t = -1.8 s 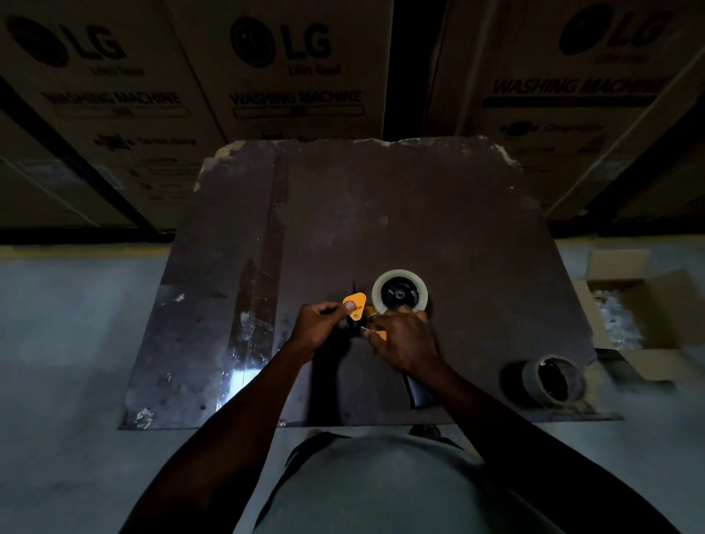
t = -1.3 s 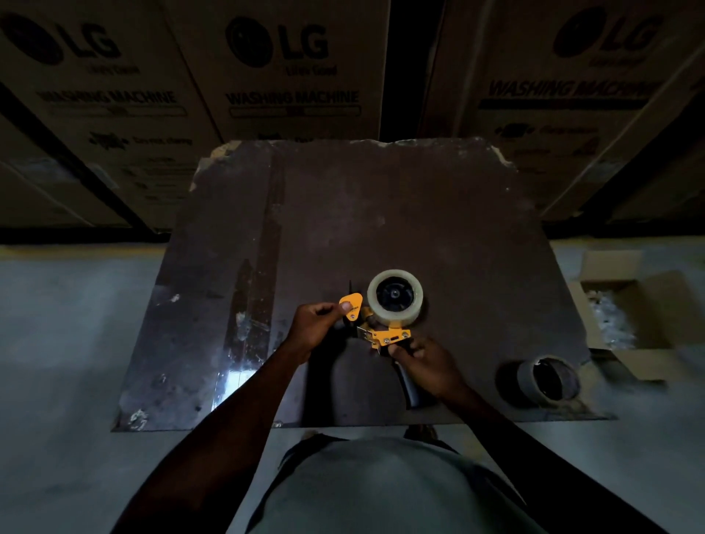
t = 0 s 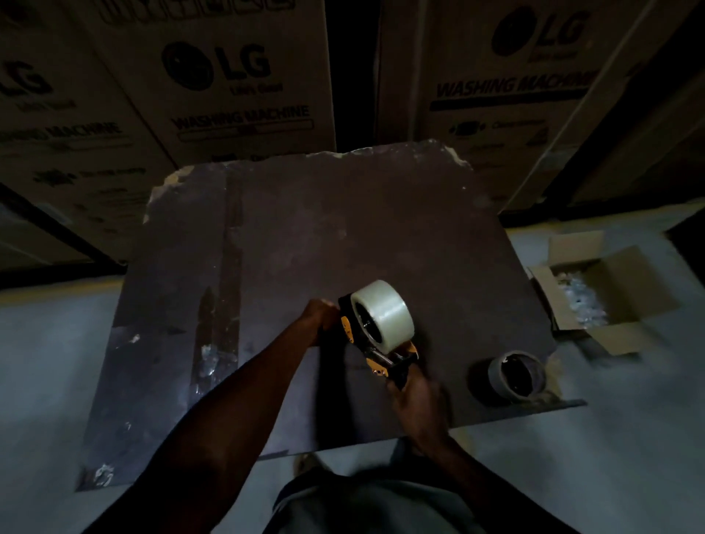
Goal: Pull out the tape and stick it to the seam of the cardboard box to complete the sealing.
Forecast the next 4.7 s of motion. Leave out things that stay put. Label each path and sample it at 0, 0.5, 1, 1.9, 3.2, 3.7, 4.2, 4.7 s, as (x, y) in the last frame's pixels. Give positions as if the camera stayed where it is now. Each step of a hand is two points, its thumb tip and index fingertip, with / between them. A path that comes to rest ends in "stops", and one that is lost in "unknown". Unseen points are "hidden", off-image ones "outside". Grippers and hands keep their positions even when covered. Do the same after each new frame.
yellow tape dispenser with clear tape roll: (381, 335) (376, 345) (377, 347) (398, 396) (422, 440) (429, 468) (428, 486) (431, 480)
left hand: (336, 312)/(341, 309) (335, 313)/(341, 314) (337, 312)/(340, 312) (359, 358)/(366, 327) (371, 389)/(380, 342) (380, 438)/(396, 382) (384, 447)/(401, 383) (379, 446)/(403, 382)
right hand: (387, 376)/(401, 369) (381, 392)/(393, 386) (374, 394)/(380, 397) (399, 446)/(410, 440) (419, 491)/(428, 492) (430, 521)/outside outside (423, 532)/(436, 506)

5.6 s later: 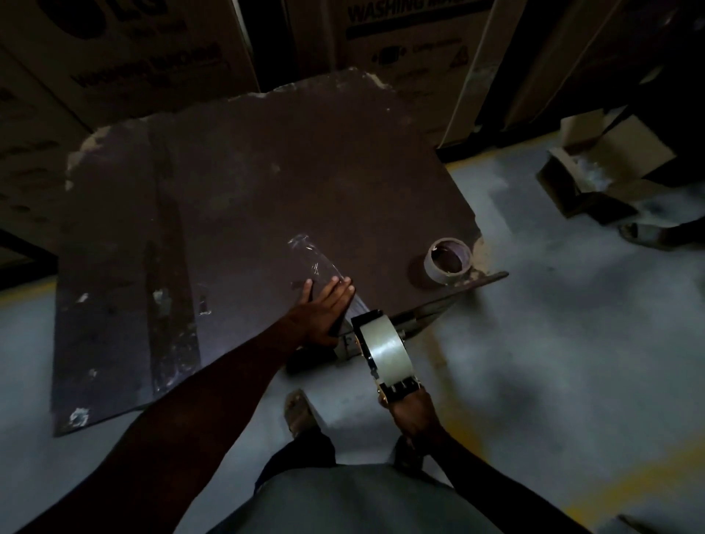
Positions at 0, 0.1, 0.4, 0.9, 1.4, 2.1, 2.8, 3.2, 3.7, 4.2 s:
yellow tape dispenser with clear tape roll: (386, 358) (385, 355) (385, 353) (393, 354) (409, 363) (397, 322) (324, 202) (326, 158) (301, 161) (296, 149)
left hand: (339, 341)/(349, 286) (339, 342)/(349, 286) (338, 338)/(350, 286) (339, 341)/(350, 287) (341, 343)/(350, 286) (348, 324)/(351, 283) (275, 227)/(266, 200) (261, 168)/(265, 159) (237, 152)/(227, 139) (229, 143)/(233, 134)
right hand: (379, 399)/(388, 386) (377, 399)/(387, 385) (381, 398)/(384, 393) (389, 398)/(396, 399) (407, 404)/(405, 410) (376, 369)/(389, 373) (314, 238)/(329, 247) (320, 196)/(333, 202) (309, 207)/(317, 207) (303, 197)/(314, 199)

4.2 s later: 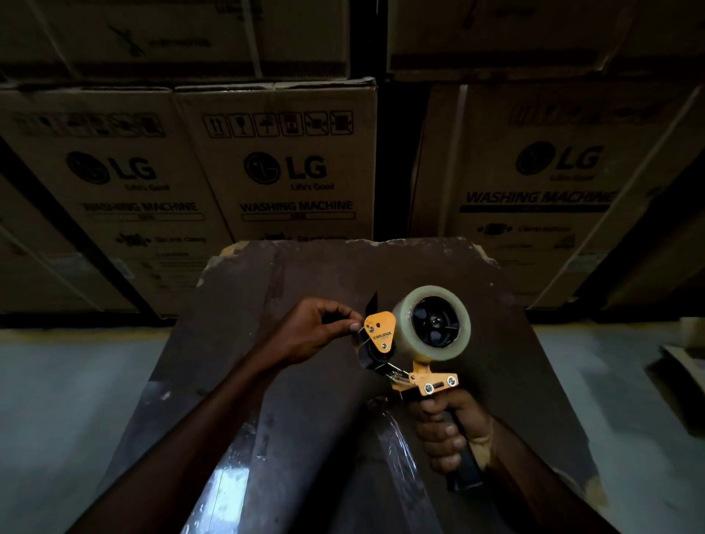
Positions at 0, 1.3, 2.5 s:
yellow tape dispenser with clear tape roll: (419, 355) (409, 313) (393, 351)
left hand: (356, 326)/(363, 322) (303, 316)/(310, 305) (339, 365)/(337, 350)
right hand: (415, 409)/(426, 414) (394, 350)/(407, 356) (384, 375)/(388, 390)

